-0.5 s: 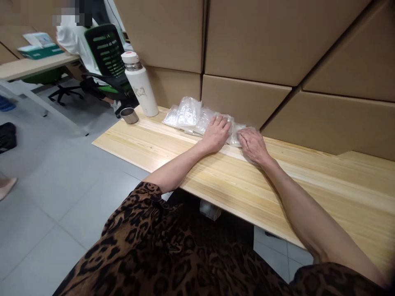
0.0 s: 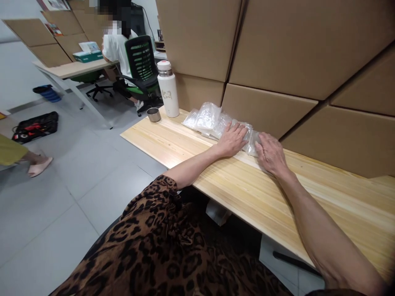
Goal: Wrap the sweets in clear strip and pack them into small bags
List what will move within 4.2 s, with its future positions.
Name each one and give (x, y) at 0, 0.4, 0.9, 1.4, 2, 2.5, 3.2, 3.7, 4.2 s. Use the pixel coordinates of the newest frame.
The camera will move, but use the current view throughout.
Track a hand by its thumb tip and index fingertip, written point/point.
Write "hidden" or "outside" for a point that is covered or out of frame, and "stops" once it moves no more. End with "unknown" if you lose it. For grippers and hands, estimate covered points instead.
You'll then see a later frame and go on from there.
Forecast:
clear plastic bag: (209, 117) (209, 117) (209, 117) (209, 117) (207, 120) (208, 116) (211, 127) (257, 165) (248, 176)
left hand: (246, 140)/(246, 130) (248, 139)/(247, 132) (243, 134)/(253, 129) (243, 136)/(248, 130) (215, 124)/(215, 116) (214, 126)/(200, 107) (214, 133)/(197, 115) (244, 182)/(232, 167) (245, 184)/(240, 170)
right hand: (256, 144)/(255, 136) (259, 143)/(258, 133) (255, 144)/(254, 132) (252, 146)/(251, 137) (257, 147)/(257, 135) (258, 148)/(259, 135) (245, 147)/(244, 141) (276, 161)/(272, 167) (276, 186)/(274, 168)

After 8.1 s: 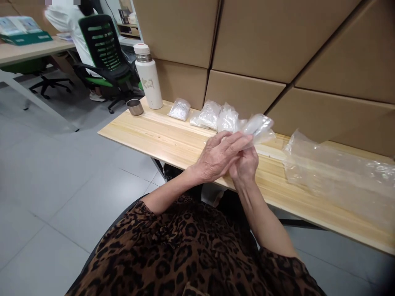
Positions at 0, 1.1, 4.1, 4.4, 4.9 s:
clear plastic bag: (252, 133) (260, 140) hidden (329, 173) (329, 173)
clear plastic bag: (180, 109) (180, 109) (182, 94) (207, 120) (214, 138)
brown wrapped sweet: hidden (259, 121) (222, 158) stops
left hand: (238, 155)/(251, 142) (241, 133)/(229, 142) (190, 105)/(172, 85) (202, 121)/(209, 116) (203, 124)/(224, 121)
right hand: (242, 136)/(240, 139) (277, 131)/(275, 132) unknown

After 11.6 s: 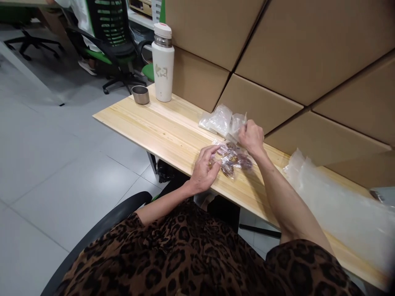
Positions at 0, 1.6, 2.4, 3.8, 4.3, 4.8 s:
clear plastic bag: (238, 127) hidden (329, 211) hidden hidden hidden
clear plastic bag: (221, 119) (221, 119) (221, 117) hidden hidden (334, 205)
left hand: (220, 162)/(221, 147) (236, 156)/(234, 139) (219, 143)/(215, 134) (232, 130)/(220, 122) (236, 135)/(224, 124) (236, 135)/(225, 124)

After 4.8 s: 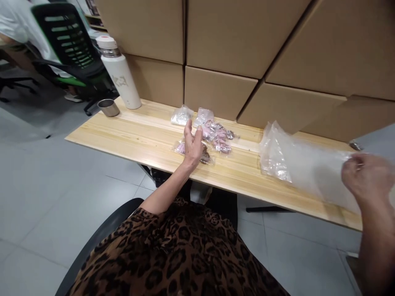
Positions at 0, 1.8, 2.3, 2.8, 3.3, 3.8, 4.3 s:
clear plastic bag: (315, 166) (282, 163) (282, 163) hidden hidden hidden hidden
clear plastic bag: (205, 117) (229, 97) (290, 142) (326, 169) (302, 162) (272, 167) (272, 167)
left hand: (199, 124)/(191, 117) (204, 124)/(188, 116) (194, 130)/(176, 116) (183, 139)/(164, 120) (178, 140)/(165, 125) (176, 143)/(164, 131) (179, 144)/(167, 133)
right hand: (344, 161)/(333, 158) (262, 67)/(254, 68) unknown

